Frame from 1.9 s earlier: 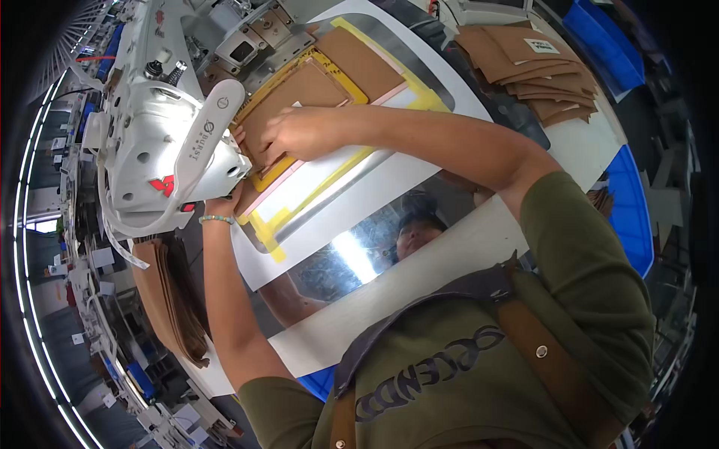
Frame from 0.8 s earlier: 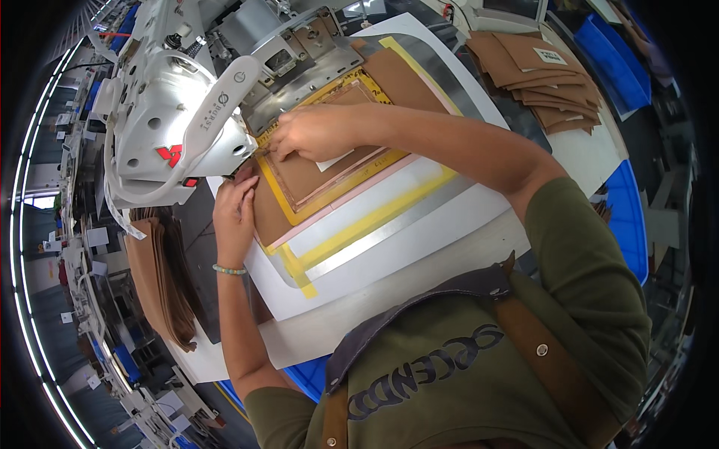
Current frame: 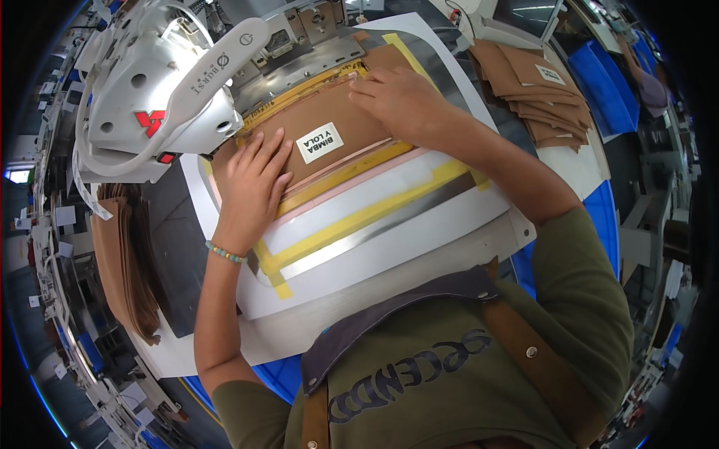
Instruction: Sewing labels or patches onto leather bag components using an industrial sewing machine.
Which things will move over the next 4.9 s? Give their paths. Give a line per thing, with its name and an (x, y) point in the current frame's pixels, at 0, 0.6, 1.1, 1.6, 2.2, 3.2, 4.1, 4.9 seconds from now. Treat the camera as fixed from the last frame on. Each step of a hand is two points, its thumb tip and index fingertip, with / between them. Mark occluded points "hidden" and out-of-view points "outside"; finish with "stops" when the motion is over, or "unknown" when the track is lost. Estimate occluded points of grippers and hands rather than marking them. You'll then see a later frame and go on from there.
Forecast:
large brown leather panel: (320, 137) (314, 143) (291, 151) (264, 164) (240, 182) (236, 186) (223, 154) (225, 141)
brown pocket patch with white label: (317, 135) (315, 138) (290, 146) (265, 165) (235, 183) (231, 181) (219, 158) (216, 150)
left hand: (283, 174)/(289, 139) (291, 172)/(289, 142) (296, 172)/(294, 143) (288, 175)/(283, 148) (268, 172)/(266, 144) (274, 225)/(273, 185) (261, 191)/(256, 152) (173, 191)/(166, 175)
right hand: (380, 109)/(353, 94) (379, 111)/(359, 100) (353, 122)/(332, 114) (321, 136)/(311, 130) (326, 147)/(315, 140) (306, 179)/(278, 174) (329, 119)/(314, 113) (322, 136)/(306, 131)

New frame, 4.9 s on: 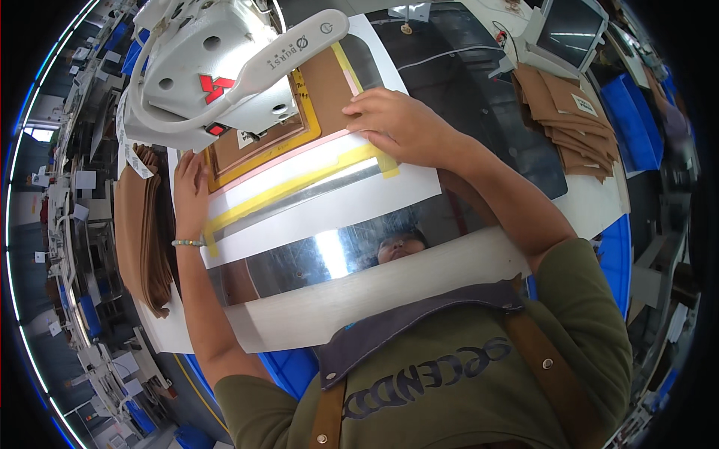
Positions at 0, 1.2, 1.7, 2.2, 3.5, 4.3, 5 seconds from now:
large brown leather panel: (270, 126) (338, 93) (285, 125) (224, 224) hidden hidden hidden
brown pocket patch with white label: (256, 135) (256, 135) (278, 129) (221, 235) hidden hidden hidden
left hand: (208, 168)/(203, 151) (258, 144)/(251, 139) (218, 193)/(211, 162) (196, 292)/(179, 285) (194, 265)/(190, 248) (313, 172)/(305, 174) (307, 167)/(308, 160)
right hand: (367, 135)/(353, 128) (368, 162)/(346, 152) (383, 156)/(367, 150) (380, 146)/(372, 130) (383, 152)/(371, 136) (330, 175)/(335, 162) (331, 165)/(334, 163)

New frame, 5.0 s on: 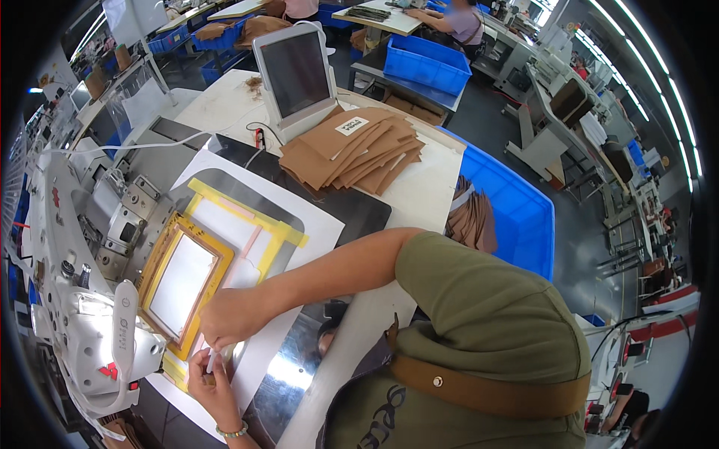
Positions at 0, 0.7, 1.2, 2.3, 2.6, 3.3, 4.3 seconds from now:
left hand: (211, 359)/(207, 354) (219, 361)/(189, 348) (221, 362)/(188, 346) (216, 362)/(184, 344) (215, 361)/(184, 344) (216, 350)/(193, 342) (167, 399)/(159, 391)
right hand: (224, 347)/(225, 343) (194, 292)/(193, 288) (191, 316)/(189, 309) (220, 253)/(220, 253) (217, 240)/(221, 246) (184, 306)/(188, 310) (194, 289)/(193, 299)

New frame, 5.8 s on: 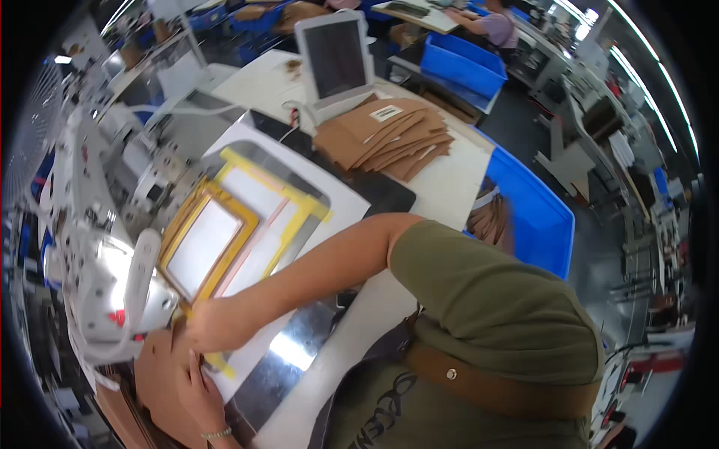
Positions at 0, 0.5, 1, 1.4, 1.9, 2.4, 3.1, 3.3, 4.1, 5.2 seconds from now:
large brown leather panel: (166, 382) (172, 379) (166, 379) (176, 376) (194, 273) (206, 253) (182, 218) (187, 208) (200, 231) (196, 231)
left hand: (200, 370)/(188, 351) (204, 447)/(196, 440) outside outside (178, 359)/(173, 347) (189, 341)/(184, 326) (158, 313)/(151, 303) (165, 314)/(159, 305) (182, 316)/(178, 309) (228, 328)/(202, 309)
right hand: (214, 339)/(213, 336) (214, 335)/(211, 336) (207, 341)/(199, 341) (215, 334)/(214, 334) (271, 233)/(269, 235) (281, 192)/(279, 194) (228, 163)/(223, 165) (239, 157)/(236, 159) (245, 155)/(240, 133) (188, 279)/(179, 282)

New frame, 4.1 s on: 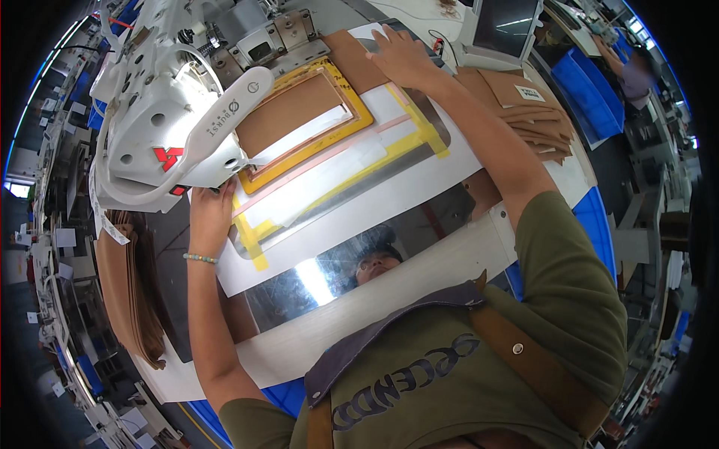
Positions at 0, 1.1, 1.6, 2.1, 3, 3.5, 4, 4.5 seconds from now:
large brown leather panel: (292, 108) (288, 106) (280, 117) (285, 105) (289, 113) (299, 124) stops
left hand: (231, 186)/(229, 176) (277, 216)/(257, 186) (275, 207)/(250, 176) (275, 207)/(250, 176) (220, 189)/(222, 175) (222, 216)/(224, 201) (248, 226)/(236, 197) (249, 225)/(236, 195)
right hand: (371, 57)/(373, 36) (257, 149)/(243, 150) (307, 83)/(294, 94) (269, 137)/(262, 143) (386, 82)/(382, 84) (401, 115)/(396, 113) (398, 148)/(394, 109) (398, 147)/(394, 108)

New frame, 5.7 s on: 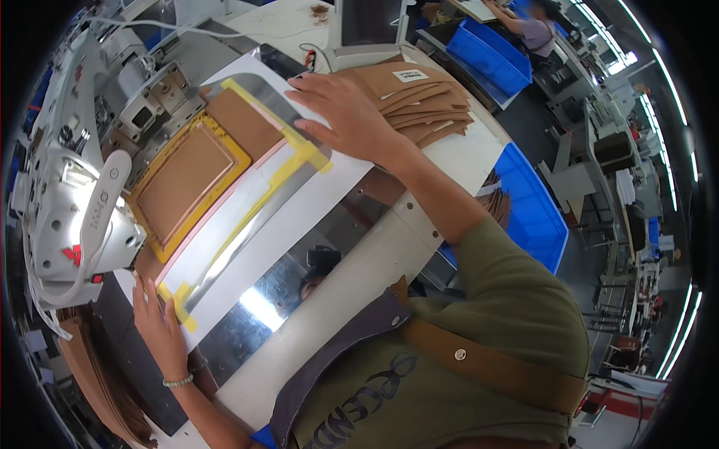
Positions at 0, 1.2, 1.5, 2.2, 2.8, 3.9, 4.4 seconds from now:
large brown leather panel: (193, 180) (193, 180) (193, 180) (193, 180) (193, 180) (193, 186) (200, 216)
brown pocket patch with white label: (399, 79) (193, 158) (182, 177) (189, 177) (190, 178) (189, 184) (197, 204)
left hand: (164, 303)/(148, 280) (156, 294)/(136, 271) (152, 262)/(144, 244) (140, 236)/(141, 219) (149, 220)/(146, 204) (143, 220)/(145, 207) (137, 252)/(131, 242)
right hand: (302, 128)/(292, 98) (201, 138)/(197, 137) (181, 169)/(180, 172) (181, 222)/(167, 233) (182, 222)/(168, 237) (178, 220)/(166, 229) (178, 217)/(166, 224)

